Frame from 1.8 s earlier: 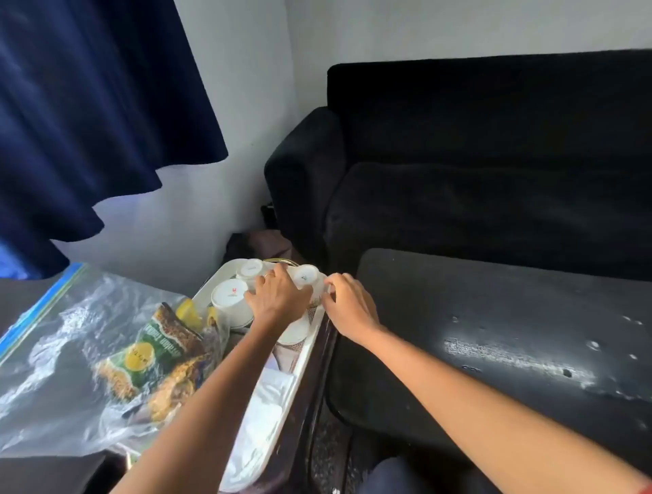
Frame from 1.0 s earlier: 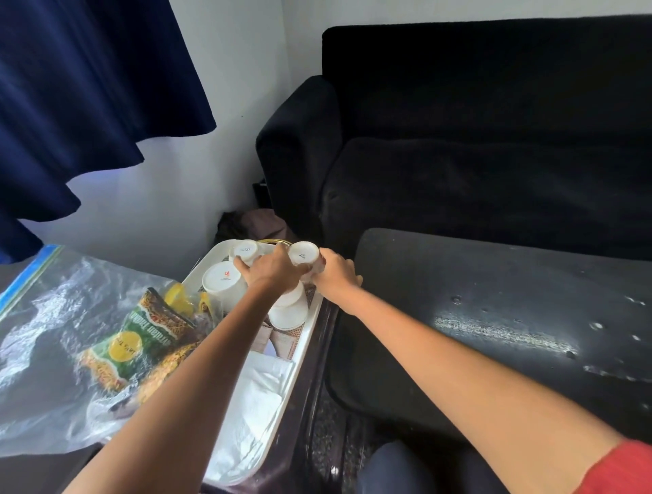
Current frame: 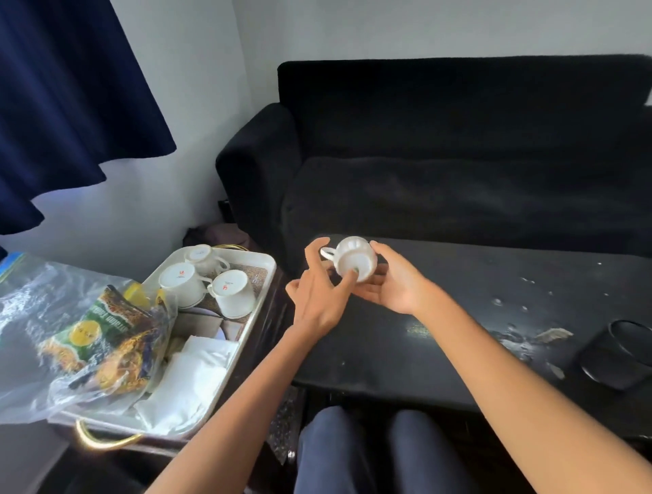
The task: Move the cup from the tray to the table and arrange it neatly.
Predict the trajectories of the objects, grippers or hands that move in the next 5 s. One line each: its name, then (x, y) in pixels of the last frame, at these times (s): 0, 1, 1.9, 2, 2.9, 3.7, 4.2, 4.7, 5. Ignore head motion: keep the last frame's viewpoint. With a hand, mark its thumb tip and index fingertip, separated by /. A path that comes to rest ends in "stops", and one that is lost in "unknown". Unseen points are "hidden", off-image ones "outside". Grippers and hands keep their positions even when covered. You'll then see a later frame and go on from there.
small white teacup with gold pattern: (354, 260) (398, 320) (393, 329) stops
small white teacup with gold pattern: (204, 260) (204, 260) (204, 260) (204, 260) (204, 260) (204, 255) (205, 257) (212, 235) (238, 242)
left hand: (353, 267)/(329, 240) (396, 342)/(385, 309) (386, 348)/(384, 313) (388, 351)/(379, 308) (263, 270)/(258, 249) (211, 262)/(186, 249) (210, 260)/(188, 254) (220, 235)/(196, 225) (250, 247)/(222, 232)
right hand: (365, 244)/(354, 263) (397, 347)/(401, 310) (386, 347)/(398, 319) (386, 348)/(398, 315) (295, 263)/(292, 252) (217, 267)/(220, 270) (218, 272)/(220, 272) (236, 246)/(238, 237) (266, 247)/(260, 251)

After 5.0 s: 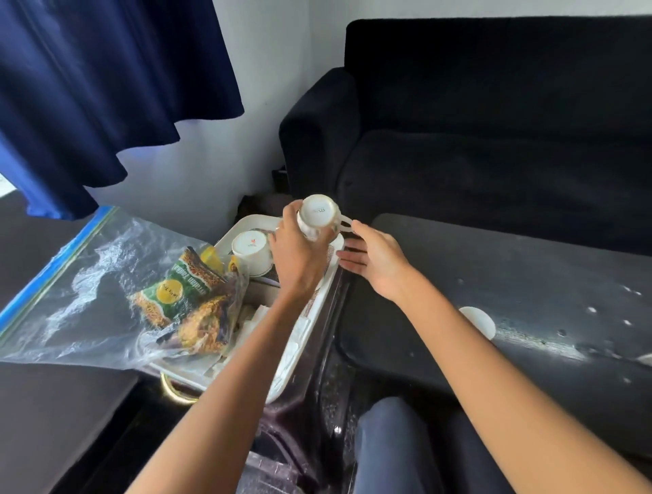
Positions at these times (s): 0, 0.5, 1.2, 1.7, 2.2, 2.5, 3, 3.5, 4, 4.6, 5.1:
small white teacup with gold pattern: (319, 216) (427, 284) (516, 326) (546, 349) (550, 346) (540, 345) (524, 337) stops
left hand: (335, 223)/(305, 203) (456, 300)/(421, 266) (505, 328)/(513, 338) (548, 349)/(533, 324) (544, 368)/(528, 322) (523, 357)/(510, 314) (493, 339)/(466, 297) (492, 330)/(470, 289) (470, 324)/(457, 277) (331, 278)/(299, 254) (316, 289)/(302, 268)
right hand: (350, 224)/(343, 227) (452, 285)/(433, 285) (539, 350)/(531, 305) (568, 361)/(545, 314) (547, 378)/(551, 322) (532, 374)/(539, 328) (520, 360)/(524, 320) (516, 351)/(525, 312) (502, 325)/(507, 282) (342, 287)/(340, 255) (306, 283)/(320, 247)

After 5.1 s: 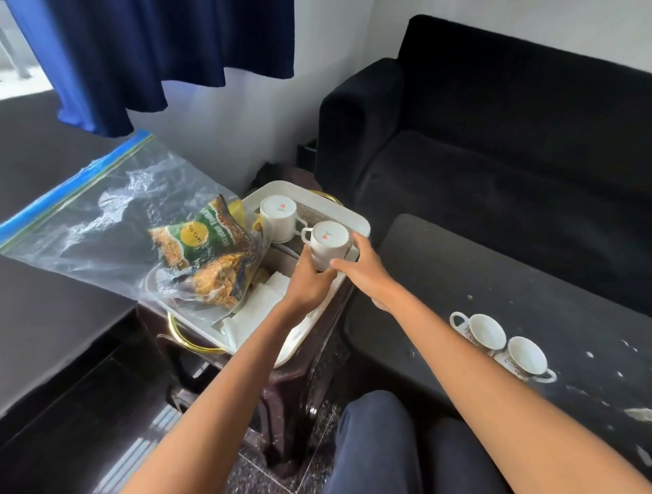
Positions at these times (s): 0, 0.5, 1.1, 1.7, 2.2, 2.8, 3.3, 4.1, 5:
plain white mug with red base logo: (329, 243) (340, 236) (426, 246) (458, 310) (473, 339) (488, 373) (487, 374) (481, 370) (486, 361)
left hand: (340, 269)/(329, 244) (346, 263)/(335, 230) (436, 272)/(411, 254) (472, 307)/(468, 308) (479, 371)/(469, 311) (473, 396)/(477, 328) (484, 420)/(475, 368) (484, 419)/(469, 364) (329, 298)/(307, 264)
right hand: (329, 261)/(348, 229) (335, 259)/(349, 231) (441, 255)/(442, 236) (481, 313)/(500, 290) (489, 374)/(496, 314) (476, 403)/(498, 349) (467, 391)/(488, 355) (464, 385)/(502, 353) (353, 267)/(346, 263)

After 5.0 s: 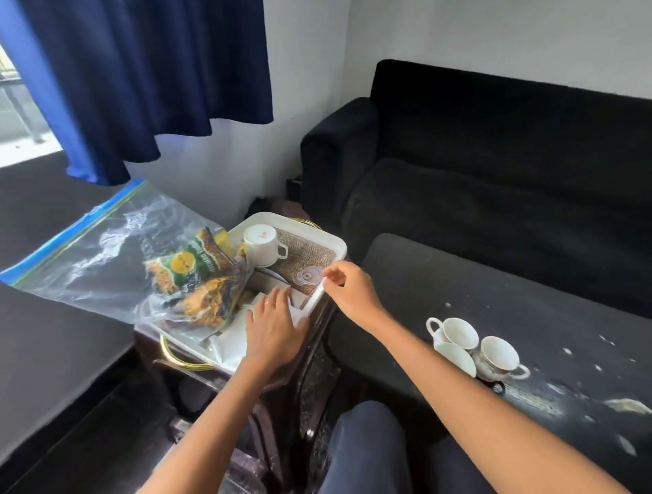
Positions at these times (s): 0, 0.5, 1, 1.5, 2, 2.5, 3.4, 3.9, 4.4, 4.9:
plain white mug with red base logo: (262, 244) (262, 244) (281, 251) (316, 259) (331, 293) (357, 306) (498, 372) (506, 393) (498, 396) (489, 391)
left hand: (307, 312)/(286, 283) (305, 315)/(283, 290) (309, 308)/(282, 284) (310, 279)/(317, 279) (325, 275)/(335, 289) (372, 310)/(380, 299) (507, 402)/(499, 339) (506, 414)/(500, 370) (507, 420)/(491, 363) (496, 415)/(495, 359)
right hand: (327, 282)/(320, 278) (276, 258)/(289, 241) (293, 258)/(297, 264) (334, 271)/(336, 273) (352, 309)/(354, 300) (379, 303)/(363, 302) (503, 404)/(508, 353) (502, 419)/(519, 379) (497, 418)/(509, 378) (485, 407)/(507, 373)

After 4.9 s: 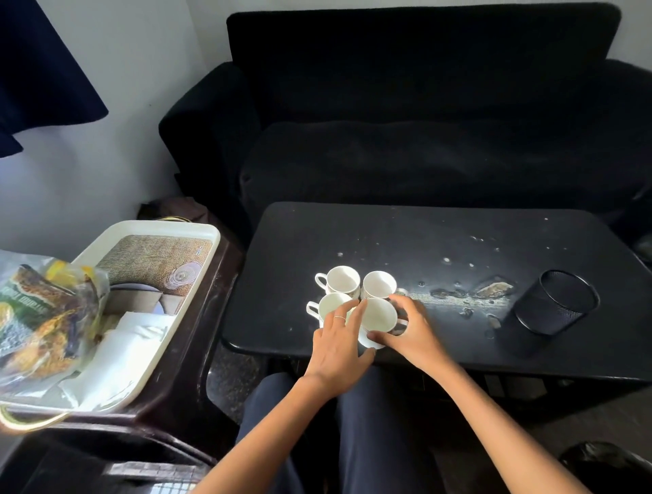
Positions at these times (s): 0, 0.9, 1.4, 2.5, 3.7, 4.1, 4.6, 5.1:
small white teacup with gold pattern: (342, 281) (342, 281) (340, 272) (345, 213) stops
small white teacup with gold pattern: (379, 286) (379, 286) (379, 286) (379, 286) (379, 286) (378, 285) (378, 270) (381, 234)
left hand: (373, 343)/(364, 293) (320, 275)/(323, 289) (326, 273)/(337, 278) (341, 237)/(334, 214) (360, 280)/(359, 295) (359, 284)/(370, 293) (361, 272)/(379, 271) (365, 250)/(366, 238)
right hand: (366, 339)/(381, 301) (350, 291)/(353, 263) (349, 279)/(346, 258) (354, 219)/(354, 210) (407, 297)/(401, 286) (401, 309)/(399, 293) (394, 300)/(399, 278) (374, 255)/(393, 239)

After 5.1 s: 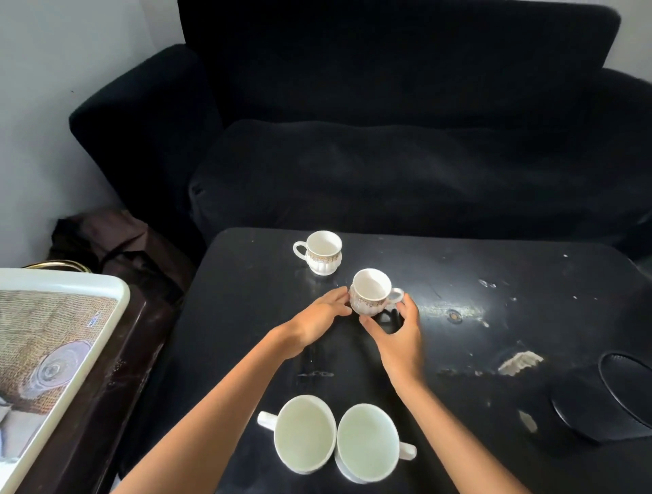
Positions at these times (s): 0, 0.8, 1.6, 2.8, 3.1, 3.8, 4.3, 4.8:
small white teacup with gold pattern: (371, 291) (366, 257) stops
plain white mug with red base logo: (305, 434) (305, 434) (305, 434) (305, 434) (306, 431) (310, 376) (310, 319) (312, 290)
left hand: (348, 311)/(349, 289) (323, 263)/(289, 253) (323, 262)/(297, 256) (267, 448)/(251, 423) (304, 490)/(281, 440) (315, 432)/(274, 381) (317, 369)/(282, 324) (325, 340)/(288, 298)
right hand: (360, 317)/(387, 294) (356, 270)/(390, 262) (351, 266)/(389, 262) (320, 436)/(337, 382) (302, 463)/(326, 385) (312, 394)/(323, 339) (312, 338)/(327, 325) (321, 322)/(328, 285)

